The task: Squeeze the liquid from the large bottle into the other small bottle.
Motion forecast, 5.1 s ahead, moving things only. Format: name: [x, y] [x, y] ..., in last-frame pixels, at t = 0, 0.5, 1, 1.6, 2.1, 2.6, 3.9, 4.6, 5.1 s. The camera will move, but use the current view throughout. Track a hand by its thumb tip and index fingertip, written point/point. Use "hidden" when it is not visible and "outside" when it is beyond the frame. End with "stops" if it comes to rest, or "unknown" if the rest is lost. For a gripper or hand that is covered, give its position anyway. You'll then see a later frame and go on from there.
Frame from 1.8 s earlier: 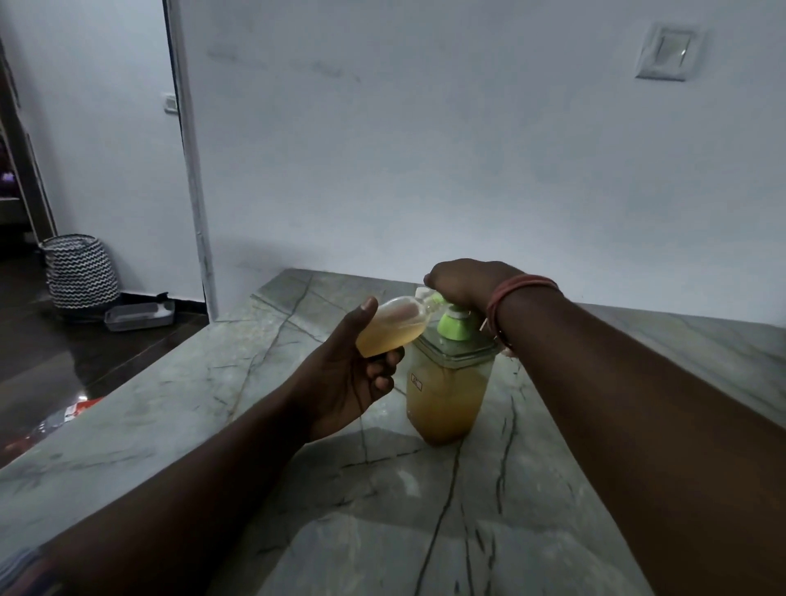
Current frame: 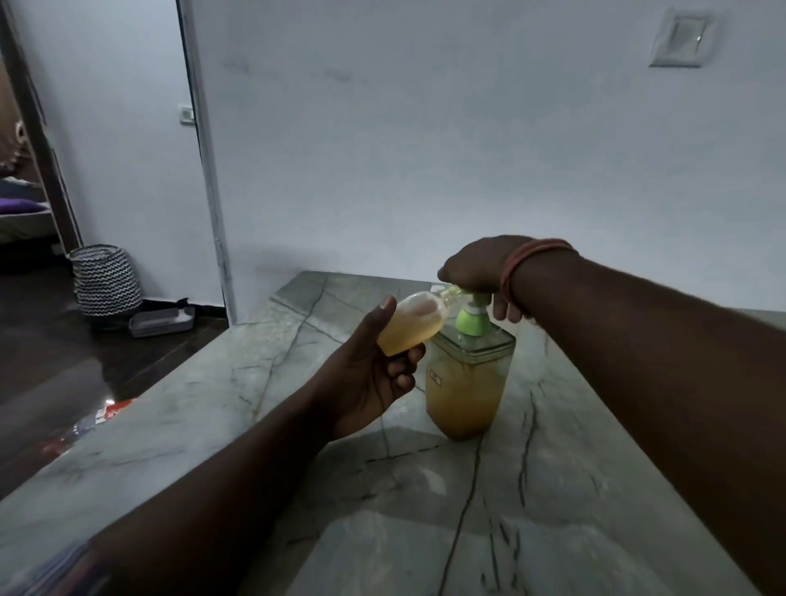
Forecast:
right hand: [458, 266]/[471, 289] [452, 277]/[456, 299] [457, 282]/[452, 294] [460, 280]/[462, 302] [457, 280]/[458, 298] [457, 285]/[455, 292] [454, 281]/[453, 294] [461, 284]/[459, 296] [461, 282]/[459, 300]

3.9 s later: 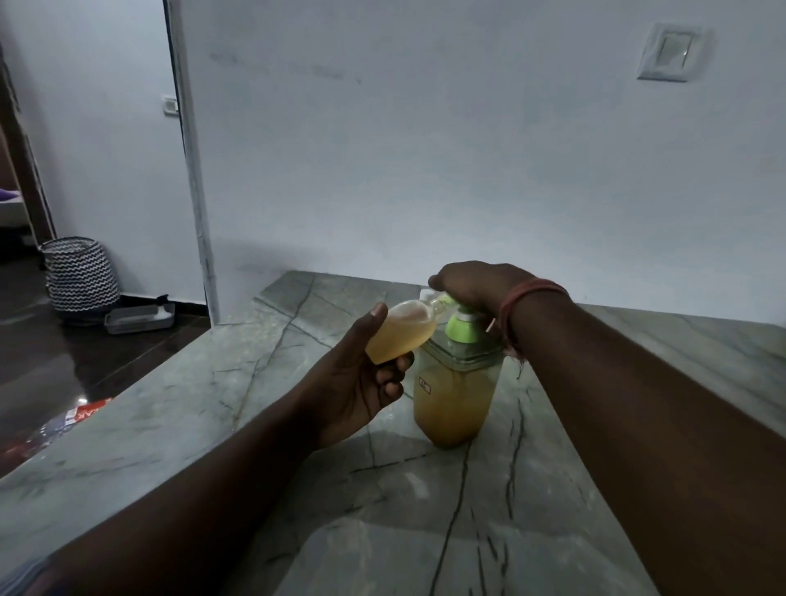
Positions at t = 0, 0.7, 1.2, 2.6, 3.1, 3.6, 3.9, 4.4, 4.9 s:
right hand: [445, 286]/[444, 299] [452, 289]/[450, 302] [452, 287]/[450, 305] [457, 291]/[452, 303] [447, 283]/[443, 296] [439, 281]/[441, 288] [427, 263]/[436, 277] [423, 263]/[440, 278] [416, 256]/[444, 282]

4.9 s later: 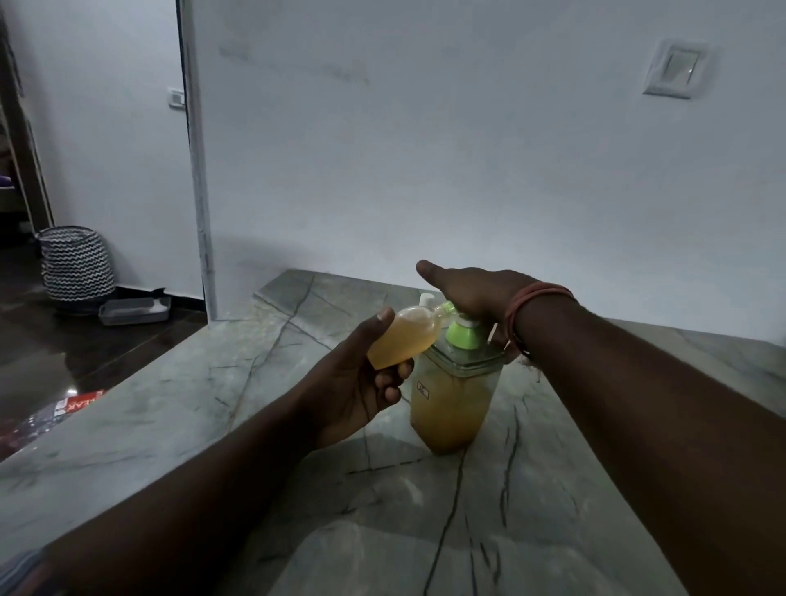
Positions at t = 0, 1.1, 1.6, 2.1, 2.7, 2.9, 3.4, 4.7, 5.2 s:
right hand: [418, 260]/[445, 287] [451, 288]/[460, 304] [444, 271]/[462, 281] [429, 263]/[459, 280] [437, 263]/[459, 276] [434, 264]/[460, 281] [433, 270]/[457, 284] [438, 262]/[459, 271] [438, 264]/[458, 273]

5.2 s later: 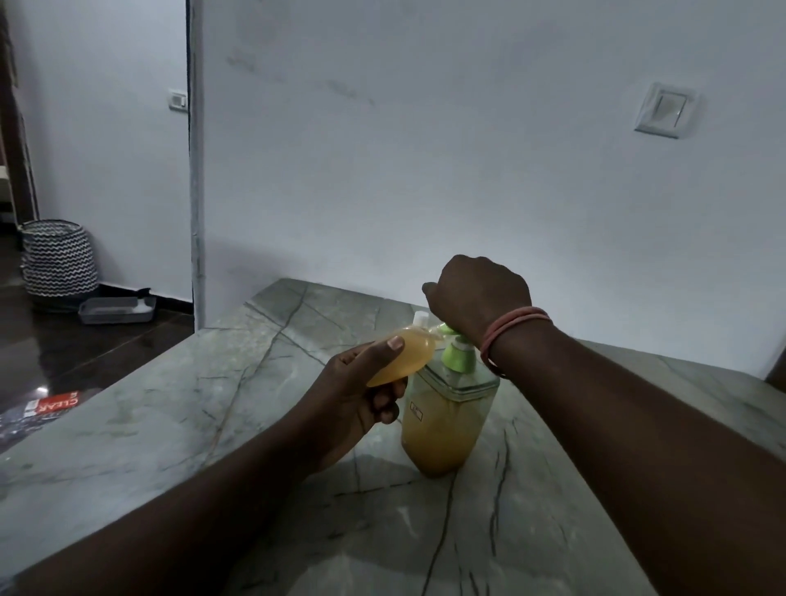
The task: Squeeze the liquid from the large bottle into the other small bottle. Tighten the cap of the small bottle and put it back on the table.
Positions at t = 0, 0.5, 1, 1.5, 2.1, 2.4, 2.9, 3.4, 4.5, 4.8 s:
large pump bottle with green pump: [448, 414] [447, 414] [447, 413] [447, 415] [447, 413] [481, 412] stops
small clear oval bottle: [402, 355] [400, 355] [403, 357] [402, 357] [399, 357] [383, 349] [349, 328] [332, 322] [375, 357] [374, 362]
small green cap: hidden hidden hidden hidden hidden hidden [352, 397] hidden [393, 335] [394, 341]
left hand: [400, 344]/[417, 355] [399, 343]/[417, 354] [400, 349]/[417, 358] [400, 348]/[417, 361] [398, 352]/[415, 362] [382, 342]/[402, 346] [348, 324]/[364, 316] [328, 323]/[336, 311] [379, 378]/[381, 356] [373, 383]/[381, 355]
right hand: [436, 285]/[456, 295] [432, 290]/[452, 300] [434, 292]/[453, 303] [431, 291]/[451, 300] [440, 284]/[459, 298] [468, 252]/[473, 289] [388, 272]/[395, 329] [353, 403]/[359, 370] [396, 363]/[391, 309] [396, 370]/[401, 299]

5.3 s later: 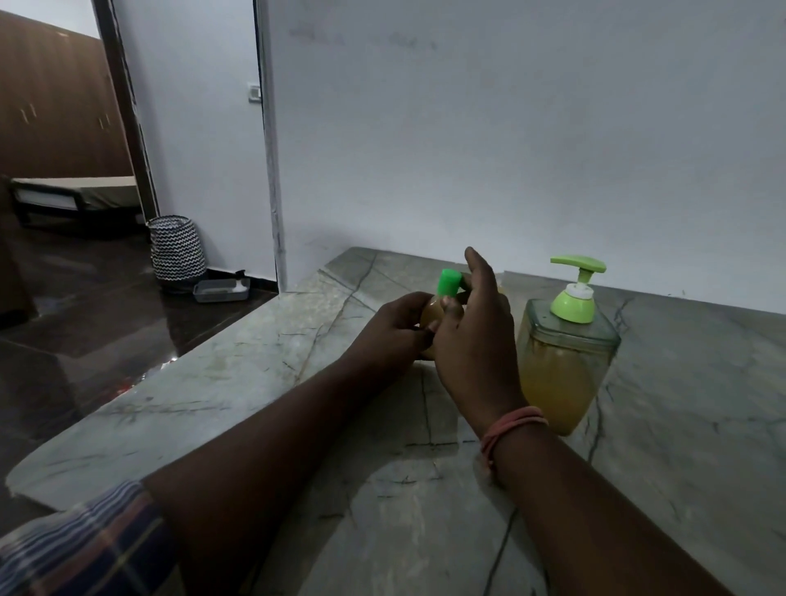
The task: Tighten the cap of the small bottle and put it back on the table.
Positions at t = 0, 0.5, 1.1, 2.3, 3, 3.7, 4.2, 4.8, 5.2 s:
small clear oval bottle: [434, 317] [440, 313] [443, 318] [432, 320] [428, 318] [450, 290] [445, 298] stops
left hand: [434, 336]/[444, 312] [431, 323]/[447, 304] [440, 338]/[463, 307] [436, 329]/[446, 312] [435, 327]/[444, 316] [401, 328]/[408, 283] [401, 328]/[416, 287] [424, 340]/[441, 320] [544, 373]/[518, 328]
right hand: [453, 298]/[472, 244] [431, 294]/[468, 263] [448, 271]/[454, 261] [434, 274]/[447, 279] [435, 275]/[438, 272] [428, 274]/[454, 274] [426, 284]/[454, 280] [468, 325]/[474, 334] [656, 350]/[642, 356]

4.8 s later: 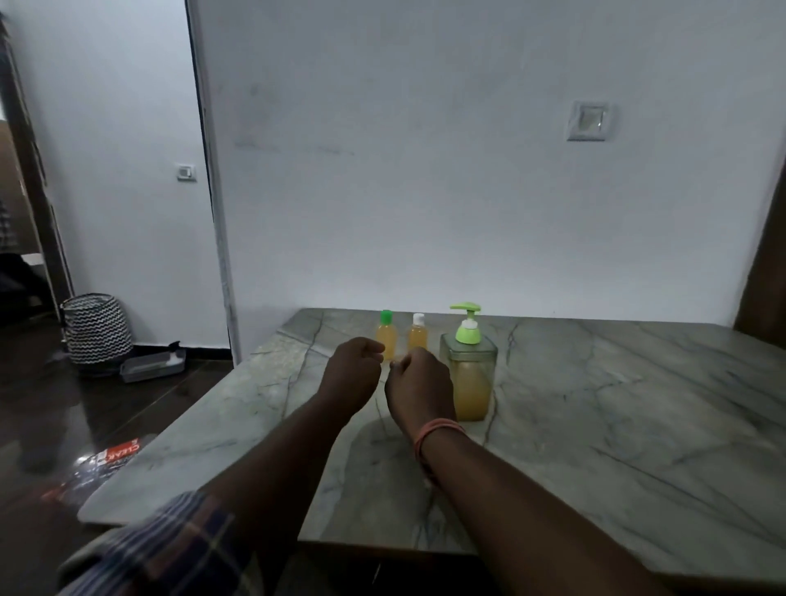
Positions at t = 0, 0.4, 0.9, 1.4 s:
large pump bottle with green pump: [469, 374] [460, 376] [468, 352] [466, 333]
left hand: [373, 369]/[383, 354] [446, 375]/[431, 352] [457, 318]/[460, 322] [454, 302]/[453, 299]
right hand: [401, 354]/[405, 360] [495, 351]/[494, 356] [497, 314]/[480, 329] [487, 299]/[476, 306]

